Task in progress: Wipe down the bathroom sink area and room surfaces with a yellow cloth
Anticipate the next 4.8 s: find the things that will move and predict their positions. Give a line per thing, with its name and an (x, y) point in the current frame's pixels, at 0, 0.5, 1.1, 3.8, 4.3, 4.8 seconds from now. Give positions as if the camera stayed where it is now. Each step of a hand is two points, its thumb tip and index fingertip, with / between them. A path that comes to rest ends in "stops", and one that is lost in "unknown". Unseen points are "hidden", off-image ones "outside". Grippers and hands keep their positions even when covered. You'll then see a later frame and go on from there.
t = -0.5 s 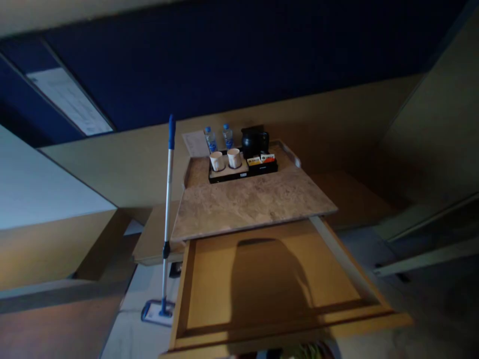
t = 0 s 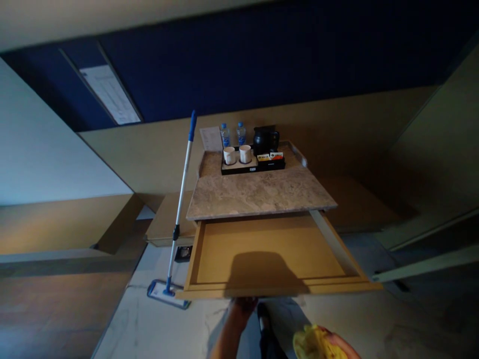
yellow cloth: hidden (277, 256) (268, 251) hidden (207, 224) (206, 196)
wooden drawer: (273, 259) (260, 224) (265, 221) hidden hidden hidden
wooden cabinet door: hidden (237, 236) (235, 249) hidden hidden hidden
blue and silver flat mop: (180, 207) (180, 207) (180, 207) (180, 207) (196, 191) (146, 216)
left hand: (246, 287)/(242, 289) (249, 234)/(249, 228) (246, 263)/(250, 255) (160, 251)/(161, 247) (187, 219)/(188, 220) (122, 220)/(122, 224)

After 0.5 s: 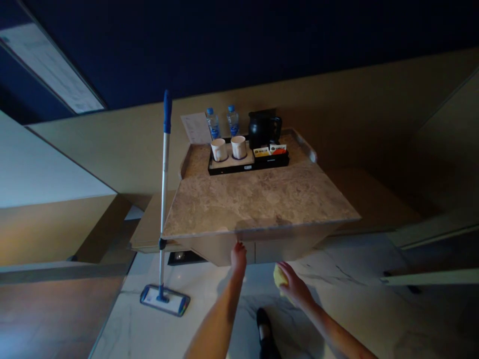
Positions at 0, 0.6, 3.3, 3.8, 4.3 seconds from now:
yellow cloth: (280, 277) (268, 269) hidden (200, 230) (198, 197)
wooden cabinet door: (231, 254) (229, 267) hidden hidden hidden
blue and silver flat mop: (164, 199) (164, 199) (164, 199) (174, 194) (120, 219)
left hand: (245, 251)/(245, 243) (242, 285)/(247, 274) (141, 271)/(143, 265) (174, 228)/(176, 228) (99, 231)/(100, 236)
right hand: (285, 287)/(276, 266) (268, 259)/(264, 240) unknown

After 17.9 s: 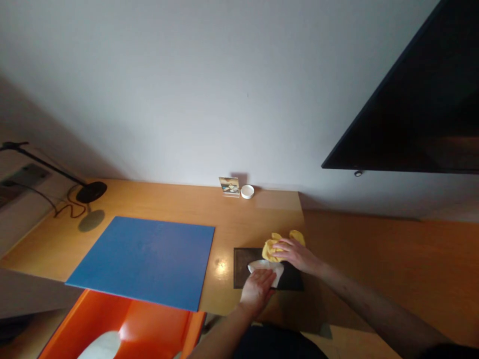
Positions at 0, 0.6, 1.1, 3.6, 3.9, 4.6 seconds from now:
yellow cloth: (278, 247) (257, 285) (341, 258) hidden (288, 258) (226, 220)
black tissue box: (267, 269) (268, 264) (281, 197) stops
left hand: (273, 293)/(276, 275) (268, 257)/(265, 258) (258, 227)/(257, 219) unknown
right hand: (282, 257)/(272, 257) (241, 284)/(235, 275) (340, 253)/(336, 247) unknown

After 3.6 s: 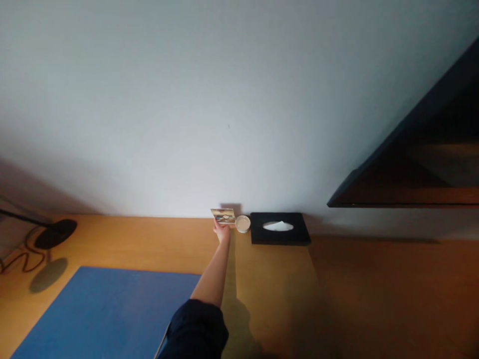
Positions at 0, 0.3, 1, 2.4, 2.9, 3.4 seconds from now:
yellow cloth: hidden (299, 318) (218, 263) (201, 290) (64, 343) (89, 357)

